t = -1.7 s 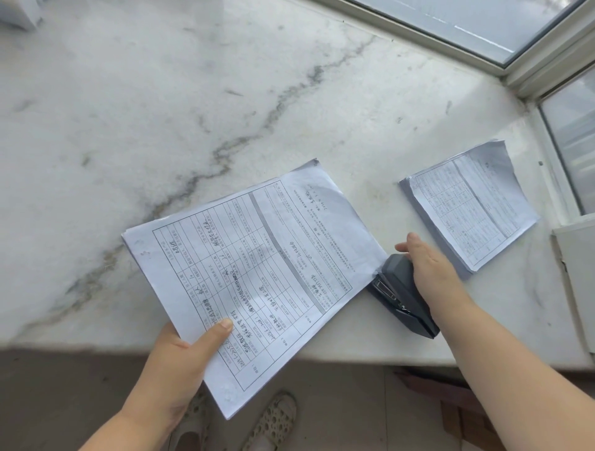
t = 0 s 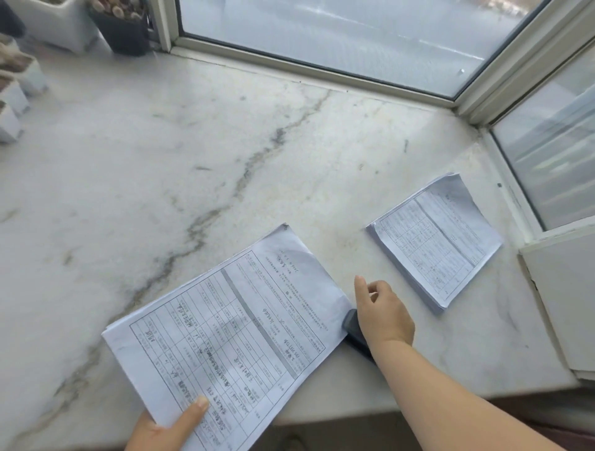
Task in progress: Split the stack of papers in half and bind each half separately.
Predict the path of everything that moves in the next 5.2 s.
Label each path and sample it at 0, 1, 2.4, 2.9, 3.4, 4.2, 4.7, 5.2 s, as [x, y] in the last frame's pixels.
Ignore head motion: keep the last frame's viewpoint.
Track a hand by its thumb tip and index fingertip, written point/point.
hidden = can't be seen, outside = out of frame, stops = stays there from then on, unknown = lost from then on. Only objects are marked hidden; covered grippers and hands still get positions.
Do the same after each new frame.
stack of printed paper forms: [232, 344] [229, 309] [229, 291] [215, 299] [233, 308] [254, 301] [278, 286] [253, 314]
black stapler: [358, 335] [395, 336] stops
left hand: [227, 400]/[206, 373] [196, 358]/[214, 342] [169, 329]/[182, 313] unknown
right hand: [363, 276]/[365, 291] [337, 331]/[321, 335] [321, 325]/[319, 317] [331, 303]/[329, 295] [334, 310]/[333, 304] [348, 309]/[339, 310] [351, 305]/[342, 304] [351, 329]/[343, 327]

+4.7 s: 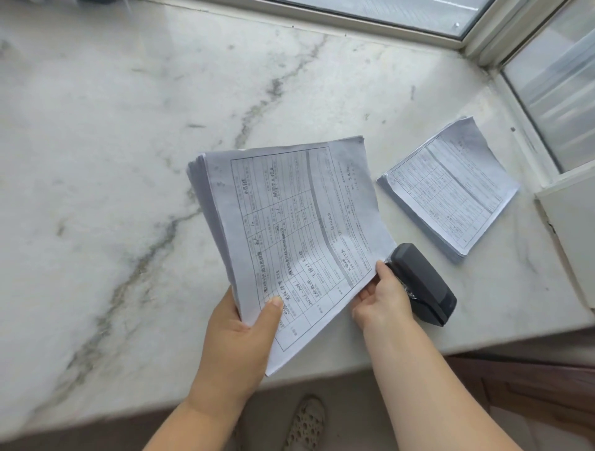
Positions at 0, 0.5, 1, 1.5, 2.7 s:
stack of printed paper forms: [293, 242] [268, 273] [267, 277] [266, 276] [268, 267]
left hand: [278, 299]/[280, 275] [254, 340]/[252, 317] [258, 340]/[251, 320] [245, 334]/[243, 310] [243, 326]/[242, 300]
right hand: [369, 259]/[360, 259] [370, 282]/[362, 281] [415, 199]/[407, 212] [390, 207]/[389, 217] [441, 196]/[426, 209]

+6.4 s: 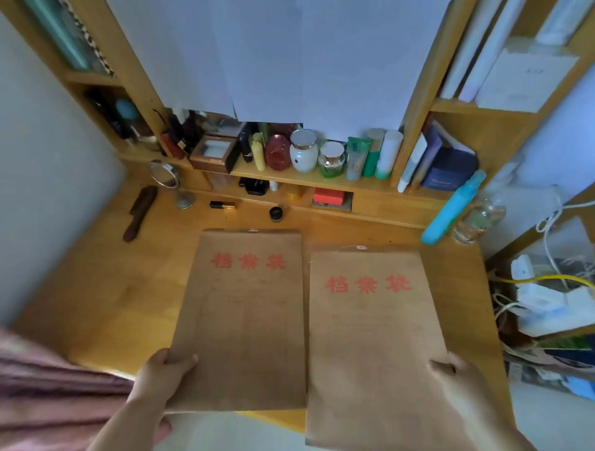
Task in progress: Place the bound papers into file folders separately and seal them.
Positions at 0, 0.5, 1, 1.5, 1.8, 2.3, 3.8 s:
brown file envelope with red characters: [242, 321] outside hidden hidden hidden hidden hidden
brown file envelope with red characters: [381, 349] outside hidden hidden hidden hidden hidden
left hand: [203, 361]/[186, 369] outside unknown

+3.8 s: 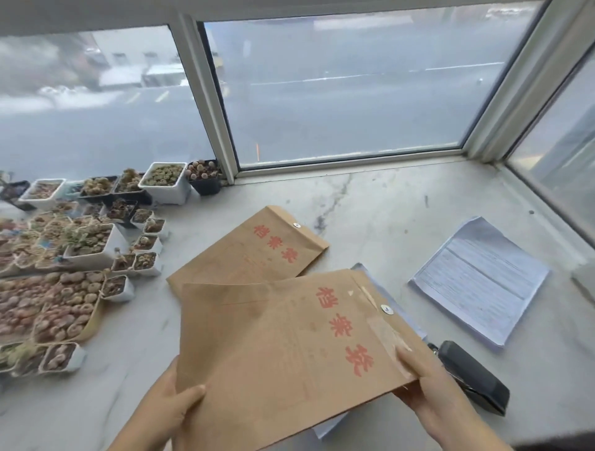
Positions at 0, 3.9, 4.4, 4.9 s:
stack of printed paper forms: [358, 353] [391, 366] [381, 338] hidden
brown file envelope with red characters: [293, 358] [298, 342] [309, 341] [433, 289]
left hand: [207, 398]/[206, 350] [353, 366]/[349, 350] [361, 343]/[361, 332] [454, 289]/[428, 283]
right hand: [395, 349]/[387, 334] [416, 386]/[408, 366] [374, 353]/[357, 346] [382, 301]/[374, 305]

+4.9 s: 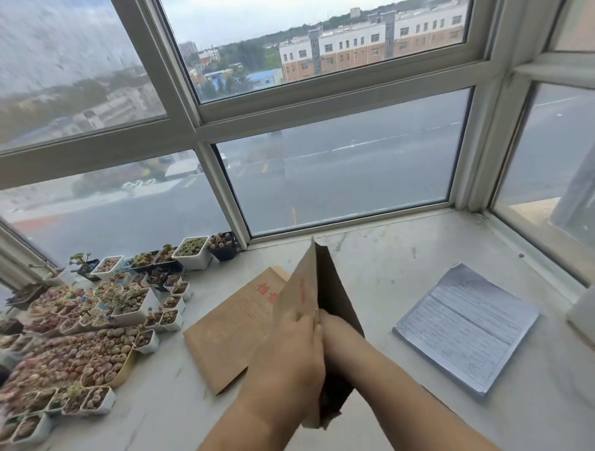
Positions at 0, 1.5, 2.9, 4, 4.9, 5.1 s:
brown file envelope with red characters: [311, 312] [283, 406] [249, 400] [259, 417] [272, 422] [270, 425]
left hand: [317, 310]/[316, 309] outside [205, 426]/[203, 433] [191, 411]/[190, 416] outside/[186, 427] [210, 442]/[208, 445]
right hand: [306, 330]/[306, 334] outside/[242, 444] [210, 431]/[219, 443] outside/[218, 435] [236, 434]/[243, 443] [236, 430]/[242, 438]

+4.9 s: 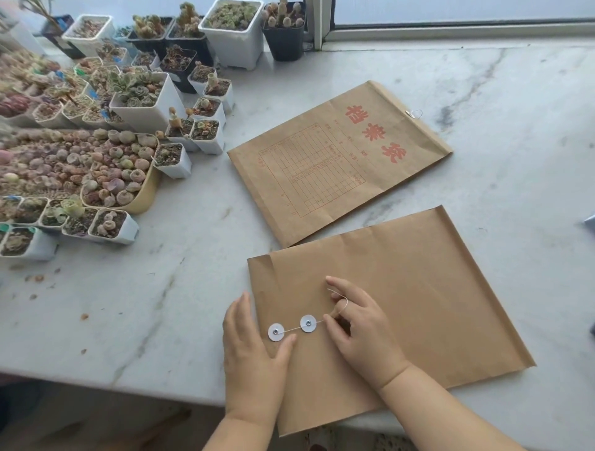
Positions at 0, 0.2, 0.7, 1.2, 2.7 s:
brown file envelope with red characters: [386, 312] [384, 316] [384, 318] [379, 322] [543, 164]
left hand: [294, 335]/[251, 289] [290, 316]/[282, 316] [296, 309]/[301, 308] [300, 272]/[311, 297] [496, 173]/[478, 155]
right hand: [326, 313]/[336, 326] [328, 309]/[336, 320] [339, 309]/[348, 321] [309, 260]/[328, 273] outside

